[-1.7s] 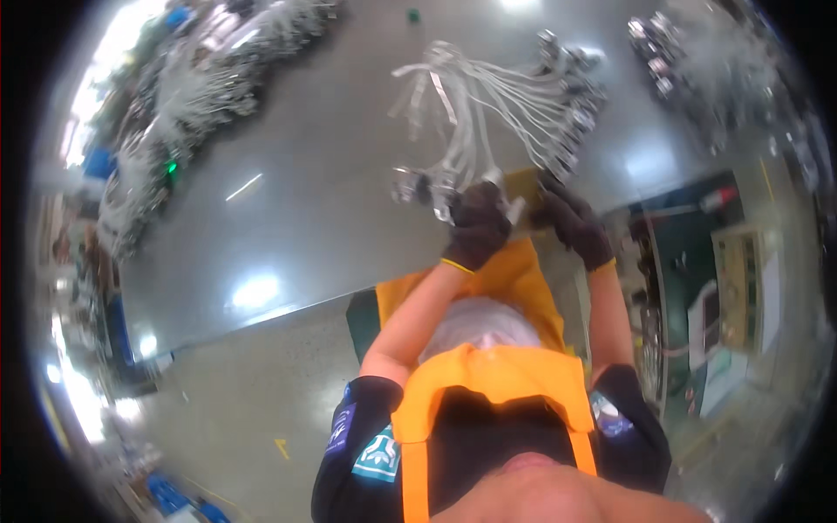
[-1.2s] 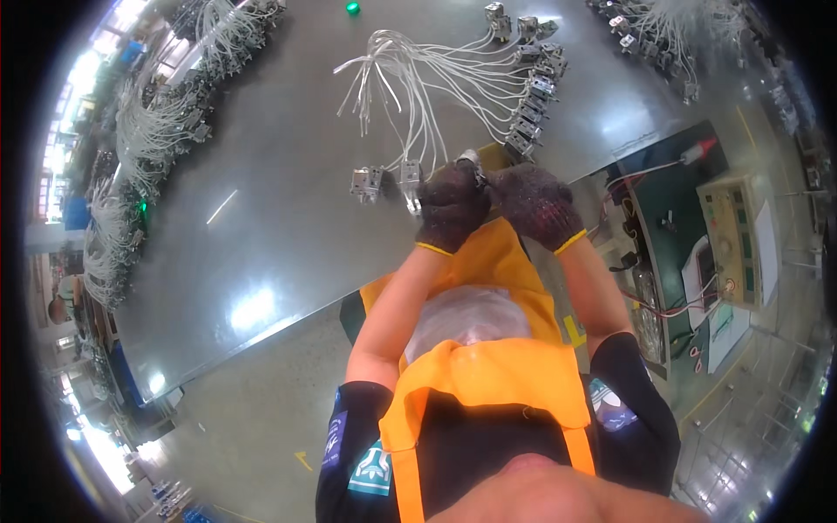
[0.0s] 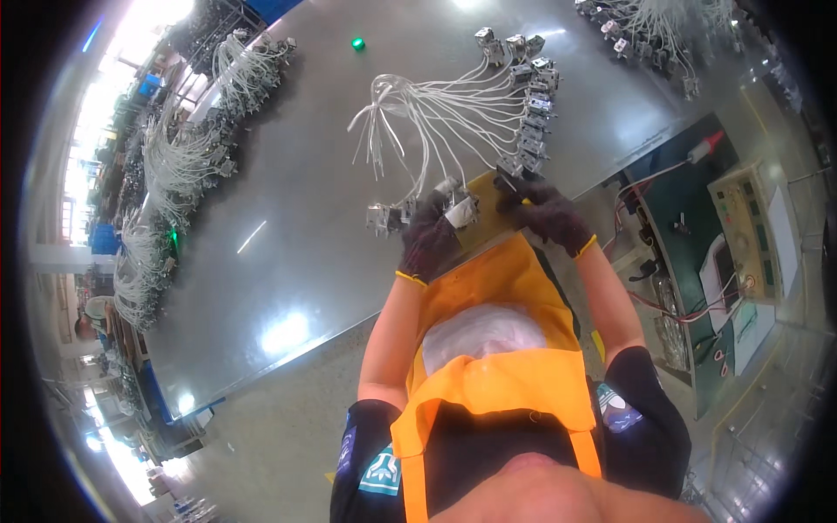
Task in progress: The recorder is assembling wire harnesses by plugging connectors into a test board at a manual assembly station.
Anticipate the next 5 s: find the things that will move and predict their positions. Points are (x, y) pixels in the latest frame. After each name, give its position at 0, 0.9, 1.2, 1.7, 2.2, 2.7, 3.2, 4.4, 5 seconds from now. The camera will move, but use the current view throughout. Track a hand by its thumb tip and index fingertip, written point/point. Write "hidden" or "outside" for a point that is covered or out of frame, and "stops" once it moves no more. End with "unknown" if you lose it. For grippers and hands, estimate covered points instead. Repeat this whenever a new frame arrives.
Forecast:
small yellow-handled tool: (515, 191) (506, 215) (500, 200) (503, 202) (471, 211) (517, 181) hidden hidden (475, 247)
left hand: (468, 210)/(459, 185) (503, 216)/(486, 187) (497, 210)/(483, 183) (495, 215)/(480, 179) (445, 215)/(437, 185) (459, 216)/(447, 188) (484, 206)/(467, 179) (501, 211)/(485, 199) (445, 200)/(426, 169)
right hand: (511, 212)/(499, 188) (503, 222)/(501, 211) (504, 219)/(501, 205) (506, 217)/(504, 203) (468, 219)/(463, 185) (509, 193)/(502, 165) (510, 199)/(503, 176) (507, 221)/(503, 210) (480, 254)/(467, 225)

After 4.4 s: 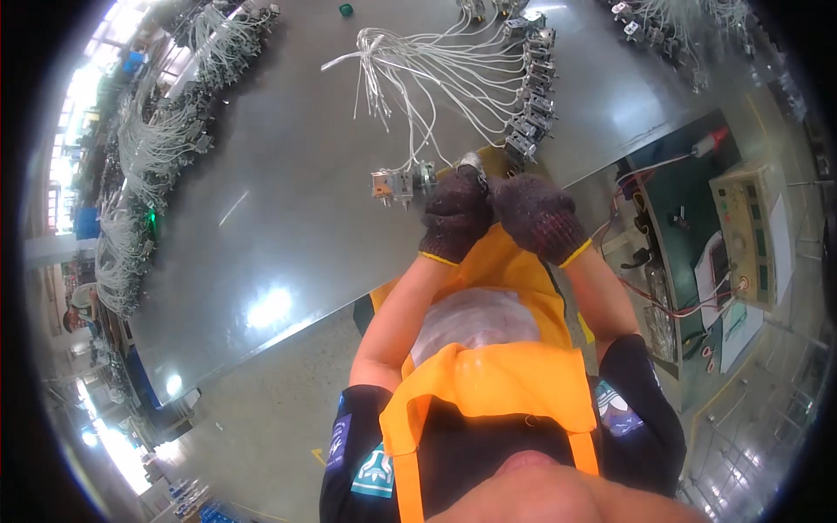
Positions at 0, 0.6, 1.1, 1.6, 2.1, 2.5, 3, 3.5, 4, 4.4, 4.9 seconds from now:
small yellow-handled tool: hidden (466, 234) (517, 170) (494, 185) (491, 190) (489, 195) (503, 192) (497, 164) (485, 186) hidden hidden
left hand: (493, 193)/(476, 180) (434, 180)/(414, 146) (451, 186)/(440, 156) (487, 190)/(464, 160) (490, 180)/(477, 170) (489, 203)/(478, 174) (462, 231)/(463, 204) (440, 190)/(430, 171) (483, 192)/(465, 161) (487, 192)/(474, 162) (484, 201)/(470, 171)
right hand: (500, 204)/(496, 192) (470, 240)/(457, 208) (505, 181)/(498, 156) (498, 201)/(488, 174) (490, 195)/(492, 185) (490, 212)/(486, 185) (498, 203)/(487, 182) (488, 179)/(477, 151) (491, 201)/(482, 177) (494, 201)/(497, 198) (491, 200)/(495, 187)

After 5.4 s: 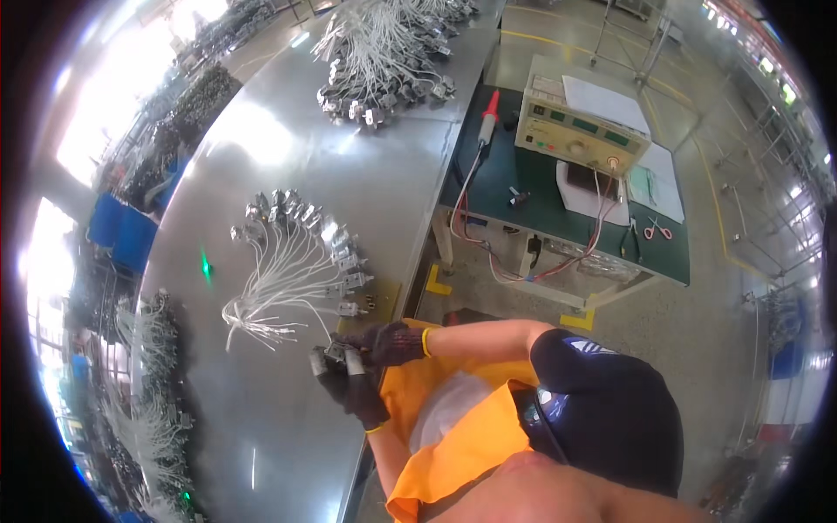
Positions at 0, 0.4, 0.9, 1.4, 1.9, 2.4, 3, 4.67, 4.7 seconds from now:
tied bundle of white wires with metal connectors: (294, 275) (297, 271) (294, 277) (297, 277) (294, 277) (283, 285) (297, 288) (248, 366) (248, 365)
left hand: (348, 357)/(320, 347) (347, 350)/(322, 333) (366, 324)/(343, 322) (370, 329)/(355, 324) (365, 341)/(346, 331) (172, 291)/(167, 289) (260, 353)/(249, 354) (314, 301)/(286, 300) (319, 304)/(289, 304)
right hand: (359, 358)/(335, 339) (362, 336)/(345, 323) (377, 319)/(365, 313) (378, 333)/(380, 325) (400, 296)/(398, 289) (532, 170)/(524, 153) (526, 197)/(519, 191) (325, 321)/(320, 323) (332, 322)/(327, 324)

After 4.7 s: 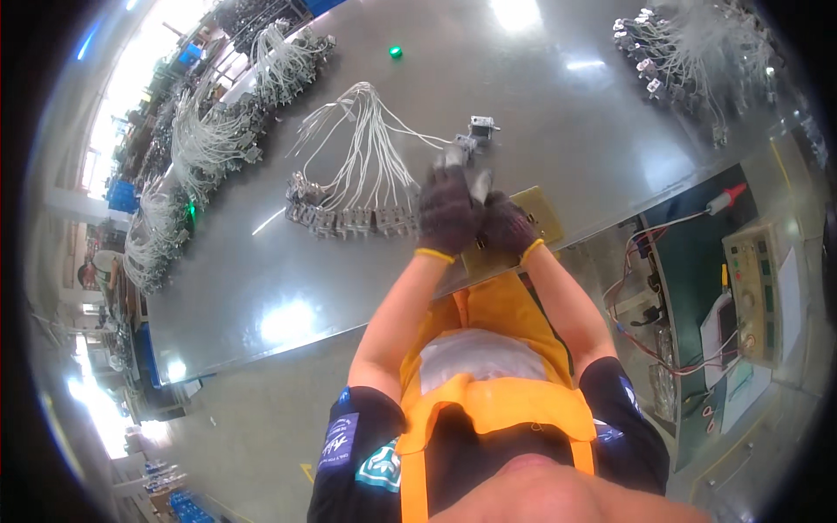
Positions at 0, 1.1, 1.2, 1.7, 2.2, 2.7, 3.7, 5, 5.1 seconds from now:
tied bundle of white wires with metal connectors: (366, 166) (357, 168) (351, 171) (367, 187) (377, 191) (391, 178) (385, 179) (390, 178) (393, 176)
small black and metal key tool: hidden hidden hidden hidden hidden hidden (547, 259) (516, 271) (511, 271)
left hand: (484, 179)/(456, 152) (444, 231)/(420, 193) (442, 232)/(418, 198) (466, 255)/(457, 230) (455, 267)/(442, 243) (468, 260)/(451, 220) (466, 256)/(459, 224) (469, 253)/(462, 218) (475, 257)/(468, 219)
right hand: (476, 202)/(467, 197) (449, 213)/(445, 189) (445, 221)/(440, 199) (478, 250)/(471, 234) (473, 261)/(463, 239) (484, 269)/(468, 244) (537, 257)/(529, 240) (511, 282)/(507, 270) (505, 283)/(502, 269)

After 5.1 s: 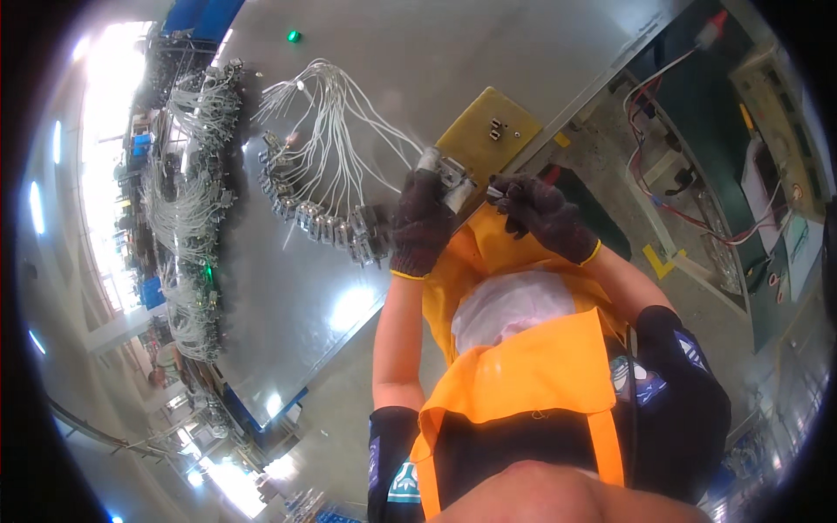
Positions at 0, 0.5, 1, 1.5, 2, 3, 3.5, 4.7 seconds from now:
tied bundle of white wires with metal connectors: (332, 157) (328, 164) (321, 170) (338, 156) (337, 155) (336, 144) (338, 145) (329, 145)
small black and metal key tool: (497, 192) (479, 179) (479, 193) (500, 125) (486, 187) (480, 123) (488, 190) (474, 136)
right hand: (502, 205)/(494, 190) (482, 195)/(474, 178) (485, 196)/(473, 196) (514, 133)/(501, 127) (483, 198)/(472, 186) (498, 136)/(487, 121) (482, 203)/(470, 184) (495, 148)/(482, 137)

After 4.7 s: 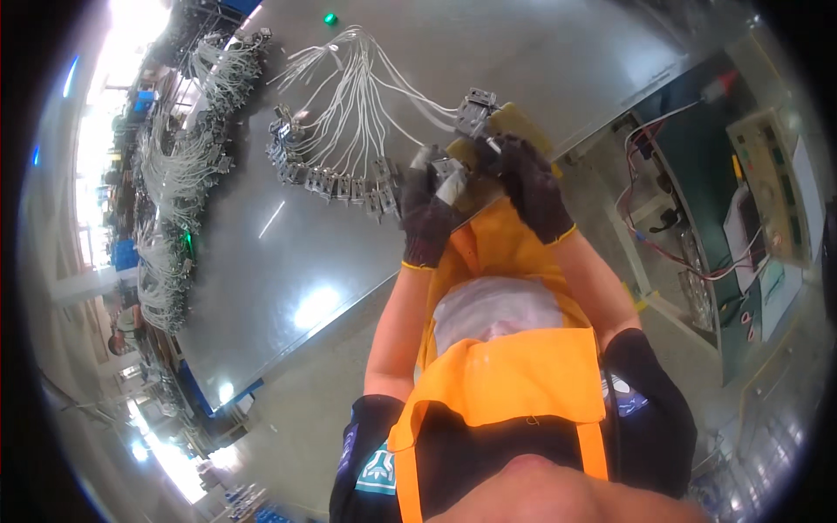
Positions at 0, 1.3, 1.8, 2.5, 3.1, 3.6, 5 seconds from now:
tied bundle of white wires with metal connectors: (356, 124) (370, 110) (355, 108) (391, 120) (377, 124) (374, 132) (388, 117)
small black and metal key tool: (493, 145) hidden hidden hidden (499, 207) (490, 190) hidden
left hand: (463, 180)/(443, 150) (461, 185)/(438, 150) (397, 162)/(392, 139) (466, 173)/(450, 149) (469, 177)/(449, 150) (472, 170)/(455, 146) (436, 225)/(420, 191)
right hand: (510, 159)/(499, 148) (500, 199)/(483, 206) (401, 216)/(395, 201) (512, 122)/(506, 113) (495, 219)/(490, 204) (484, 204)/(478, 185) (446, 218)/(443, 200)

